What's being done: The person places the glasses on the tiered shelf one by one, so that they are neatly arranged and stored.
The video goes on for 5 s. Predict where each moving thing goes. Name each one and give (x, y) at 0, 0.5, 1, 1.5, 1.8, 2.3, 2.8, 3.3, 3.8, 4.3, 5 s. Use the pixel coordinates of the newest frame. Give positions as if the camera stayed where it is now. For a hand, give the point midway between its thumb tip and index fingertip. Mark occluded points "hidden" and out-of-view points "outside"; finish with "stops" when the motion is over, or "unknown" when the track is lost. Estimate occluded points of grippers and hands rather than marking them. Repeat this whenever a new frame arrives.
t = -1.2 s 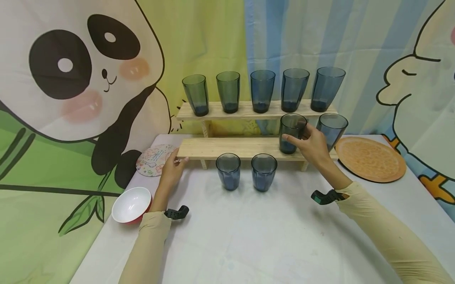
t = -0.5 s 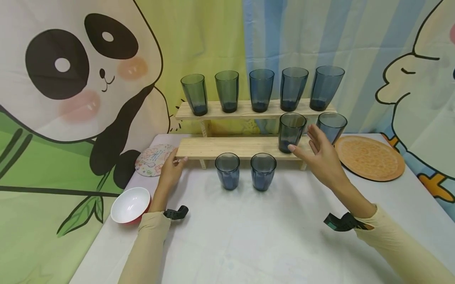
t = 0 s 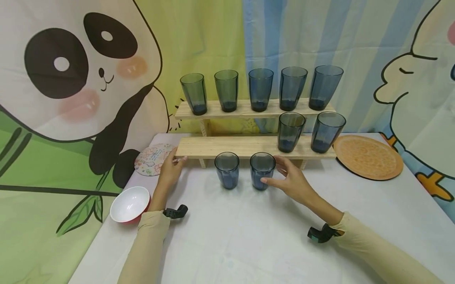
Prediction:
blue translucent glass: (262, 170) (262, 171) (264, 170) (262, 145) (254, 133) (251, 132) stops
right hand: (268, 167) (257, 171) (258, 171) (256, 147) (249, 136) (246, 134) (245, 134) (255, 140) (240, 168) (226, 171) (222, 169)

